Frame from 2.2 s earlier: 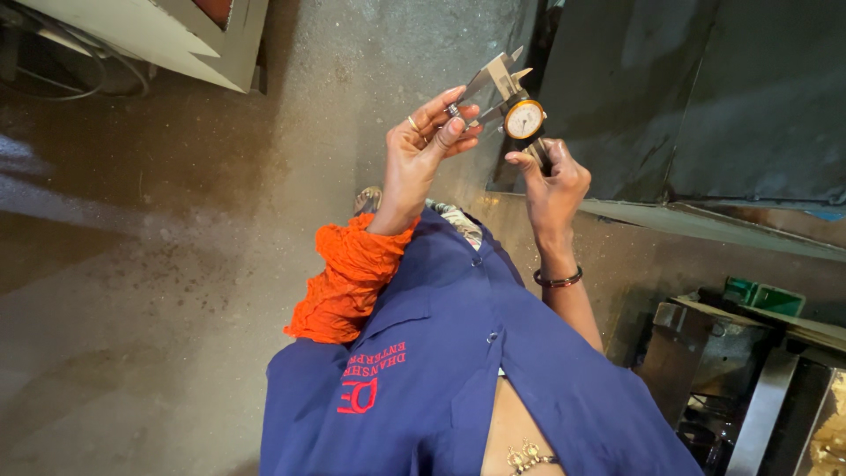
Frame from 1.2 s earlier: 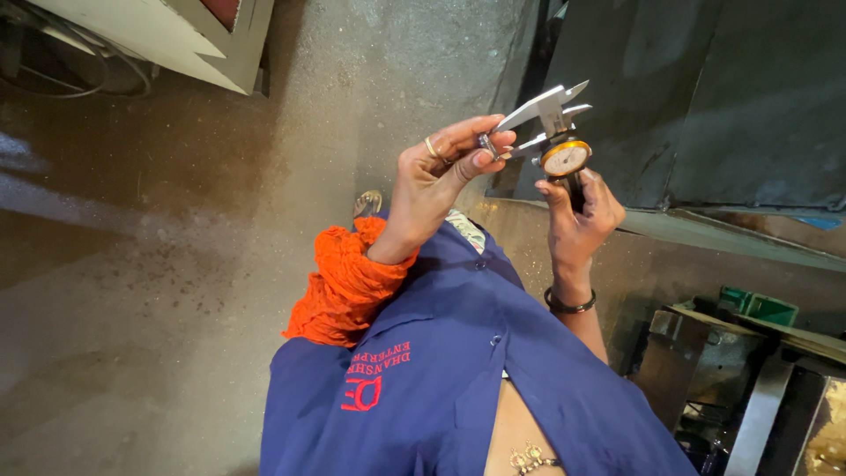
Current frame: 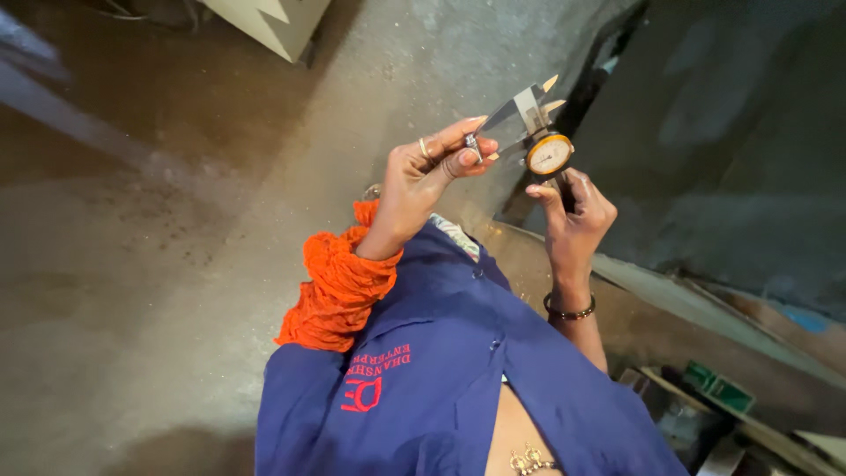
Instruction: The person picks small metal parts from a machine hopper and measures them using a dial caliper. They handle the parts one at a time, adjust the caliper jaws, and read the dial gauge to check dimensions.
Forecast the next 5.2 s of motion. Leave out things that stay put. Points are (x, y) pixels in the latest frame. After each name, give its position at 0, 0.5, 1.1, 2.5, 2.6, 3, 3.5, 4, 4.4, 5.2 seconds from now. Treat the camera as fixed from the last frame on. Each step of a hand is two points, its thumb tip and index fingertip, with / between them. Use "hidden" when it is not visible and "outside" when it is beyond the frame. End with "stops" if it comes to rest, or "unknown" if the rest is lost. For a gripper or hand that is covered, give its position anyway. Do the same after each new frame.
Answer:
dial caliper with orange-rimmed gauge: (549, 155) (488, 101) outside outside outside outside outside outside outside outside
small cylindrical metal part: (473, 147) (411, 82) outside outside outside outside outside outside outside outside
left hand: (469, 155)/(478, 120) (406, 86)/(416, 56) outside outside outside outside outside outside outside outside
right hand: (532, 180)/(557, 174) (472, 129)/(502, 121) outside outside outside outside outside outside outside outside

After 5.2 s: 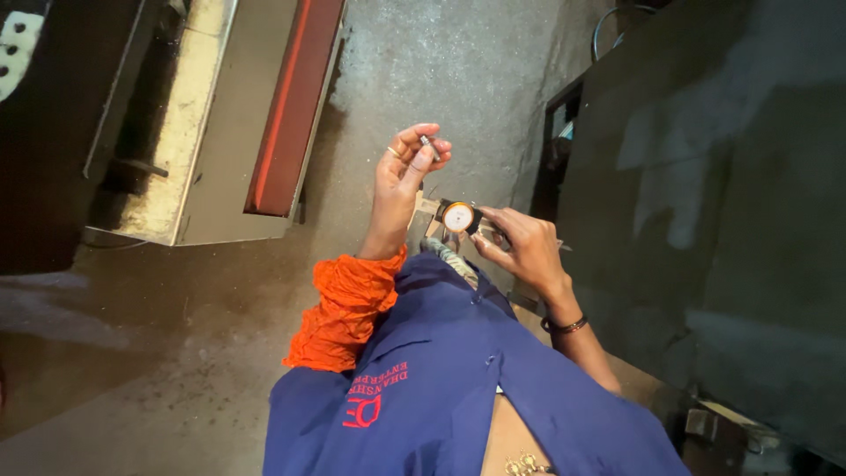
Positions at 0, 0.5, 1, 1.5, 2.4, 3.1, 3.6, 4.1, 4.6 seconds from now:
dial caliper with orange-rimmed gauge: (459, 217) (460, 205) (474, 201) (499, 186) outside outside outside outside outside
small cylindrical metal part: (430, 147) (454, 143) (469, 135) (501, 119) outside outside outside outside outside
left hand: (428, 149)/(434, 130) (451, 145)/(457, 126) (468, 137)/(473, 119) (501, 122)/(506, 106) outside outside outside outside outside
right hand: (476, 238)/(480, 210) (478, 226)/(481, 196) (492, 223)/(496, 192) (511, 208)/(517, 178) outside outside outside outside outside

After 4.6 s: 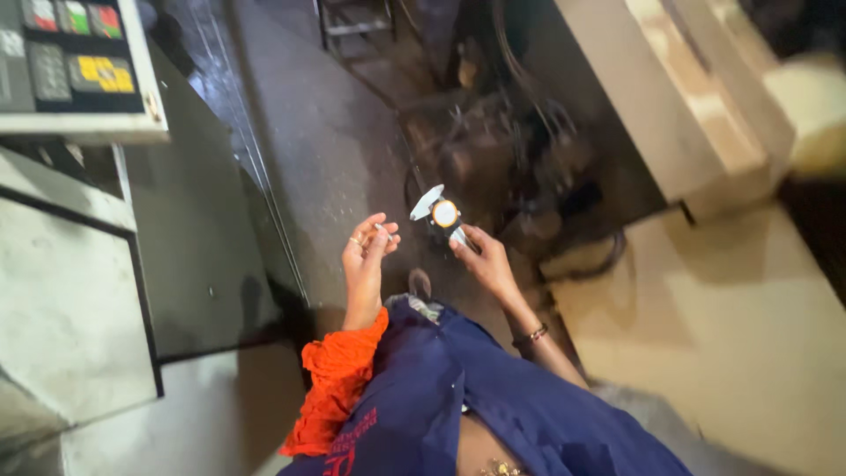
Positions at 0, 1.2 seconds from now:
dial caliper with orange-rimmed gauge: (446, 214) (317, 138)
small cylindrical metal part: (383, 231) (265, 213)
left hand: (381, 233)/(383, 219) (262, 215)/(258, 203)
right hand: (454, 245)/(456, 231) (340, 164)/(331, 158)

